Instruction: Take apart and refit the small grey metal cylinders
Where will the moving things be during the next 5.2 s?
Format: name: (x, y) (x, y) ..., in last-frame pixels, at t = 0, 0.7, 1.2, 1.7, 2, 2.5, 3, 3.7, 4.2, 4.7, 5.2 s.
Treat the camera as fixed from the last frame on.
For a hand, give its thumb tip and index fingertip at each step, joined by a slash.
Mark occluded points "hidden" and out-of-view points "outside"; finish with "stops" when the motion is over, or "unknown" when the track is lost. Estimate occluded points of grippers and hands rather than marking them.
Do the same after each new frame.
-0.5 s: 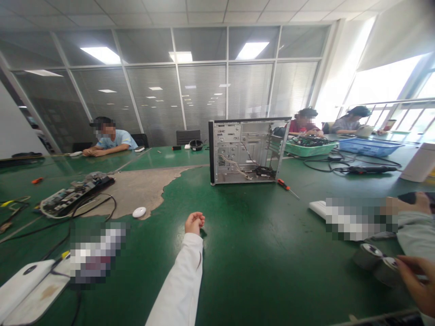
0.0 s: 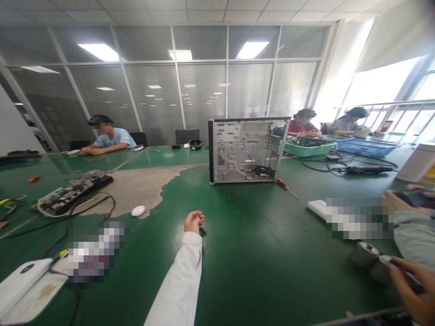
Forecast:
small grey metal cylinder: (376, 262) (364, 254) (260, 232) (225, 221) (225, 220) (224, 222) (226, 222) (224, 218) (225, 218) (226, 220) (231, 222)
left hand: (200, 221)/(201, 214) (200, 221)/(201, 214) (201, 221)/(202, 214) (217, 230)/(222, 219) (227, 234)/(224, 222) (225, 232)/(224, 224) (225, 231)/(224, 222) (224, 223)/(220, 214) (227, 225)/(224, 213) (229, 225)/(226, 213) (233, 228)/(231, 216)

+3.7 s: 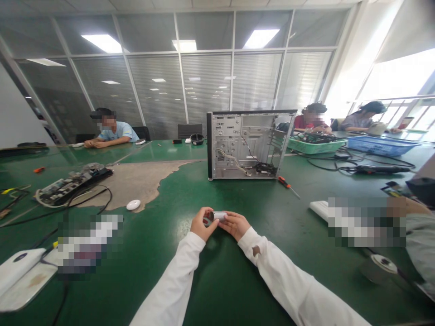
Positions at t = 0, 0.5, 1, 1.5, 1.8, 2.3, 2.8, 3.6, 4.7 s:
small grey metal cylinder: (217, 216) (219, 217) (219, 218) (224, 220) (225, 219) (218, 219) (221, 218) (219, 222) (222, 223)
left hand: (217, 222)/(214, 212) (219, 224)/(217, 211) (221, 225)/(219, 212) (225, 228)/(224, 215) (226, 228)/(225, 215) (222, 225)/(221, 214) (220, 227)/(220, 215) (223, 231)/(219, 214) (223, 231)/(223, 219)
right hand: (225, 217)/(225, 213) (226, 215)/(224, 214) (225, 213)/(222, 218) (224, 213)/(223, 222) (224, 213)/(221, 224) (225, 214)/(224, 219) (223, 222)/(221, 211) (224, 221)/(219, 217) (235, 219)/(233, 218)

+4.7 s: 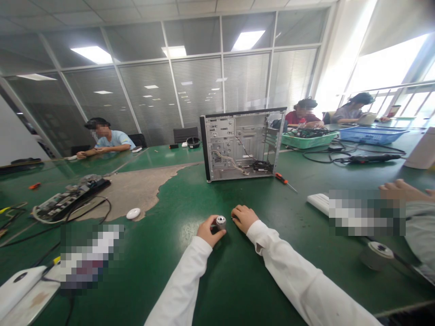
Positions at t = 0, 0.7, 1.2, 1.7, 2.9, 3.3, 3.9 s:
small grey metal cylinder: (221, 225) (220, 225) (220, 224) (218, 228) hidden hidden (391, 272)
left hand: (224, 232)/(222, 220) (224, 233)/(222, 221) (224, 232)/(222, 220) (220, 235)/(220, 226) (216, 229)/(221, 223) stops
right hand: (234, 219)/(233, 218) (245, 212)/(240, 210) (244, 212)/(239, 210) (219, 232)/(216, 217) unknown

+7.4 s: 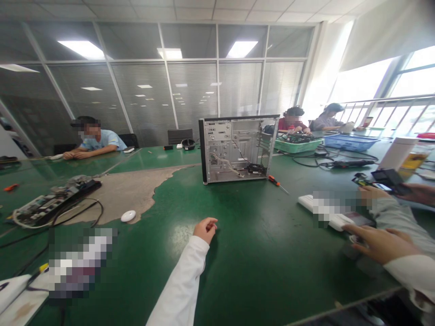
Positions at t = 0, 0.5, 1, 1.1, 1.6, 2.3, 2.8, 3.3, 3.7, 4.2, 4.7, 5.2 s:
small grey metal cylinder: (358, 245) (319, 233) (226, 229) (218, 227) (218, 226) (218, 225) (222, 217) (218, 218) (217, 218) (219, 221) (223, 222) (225, 218)
left hand: (213, 228)/(217, 222) (213, 228)/(217, 222) (212, 229)/(216, 222) (209, 229)/(214, 220) (208, 229)/(214, 221) (208, 229)/(213, 222) (217, 233)/(218, 220) (217, 223)/(213, 220) (217, 223)/(212, 218) (222, 226)/(218, 216) (225, 229)/(223, 218) (225, 229)/(222, 217)
right hand: (352, 241)/(344, 230) (322, 230)/(315, 228) (227, 231)/(221, 219) (220, 231)/(216, 216) (233, 225)/(228, 210) (222, 231)/(216, 216) (225, 216)/(228, 210) (224, 216)/(226, 214) (224, 217)/(225, 216) (224, 218)/(222, 220) (224, 217)/(219, 225) (228, 214)/(223, 214)

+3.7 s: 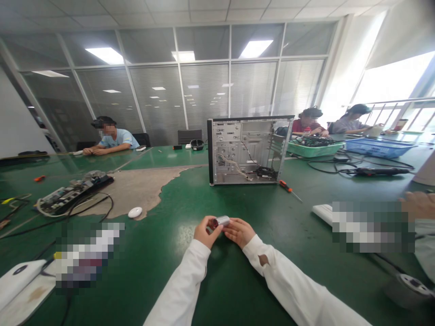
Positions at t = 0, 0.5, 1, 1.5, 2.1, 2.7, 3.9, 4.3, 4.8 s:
left hand: (221, 227)/(217, 221) (226, 231)/(223, 219) (230, 234)/(228, 223) (229, 235)/(227, 221) (226, 233)/(224, 222) (228, 232)/(224, 221) (209, 228)/(213, 219) (202, 224)/(205, 218) (202, 223)/(205, 219)
right hand: (230, 221)/(230, 220) (229, 222)/(227, 224) (229, 221)/(223, 229) (233, 219)/(229, 218) (233, 223)/(235, 212) (229, 221)/(225, 224) (241, 219)/(240, 213) (242, 214)/(242, 214) (237, 216)/(237, 214)

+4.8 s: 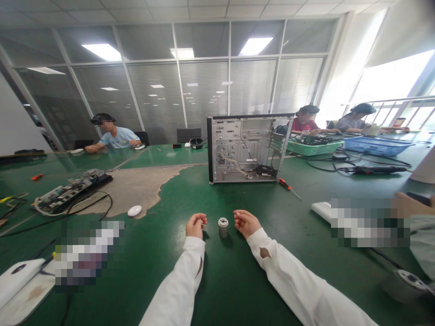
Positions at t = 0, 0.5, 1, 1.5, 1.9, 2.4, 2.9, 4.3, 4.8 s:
small grey metal cylinder: (223, 227) (223, 227) (223, 227) (223, 227) (223, 227) (223, 227) (223, 227) hidden (404, 286)
tiny dark metal insert: hidden (222, 220) (229, 207) (234, 226) stops
right hand: (236, 214)/(236, 212) (225, 222)/(223, 220) (231, 213)/(229, 212) (236, 225)/(234, 223) (267, 202)/(266, 203) (263, 203)/(263, 203) (243, 217)/(240, 208) unknown

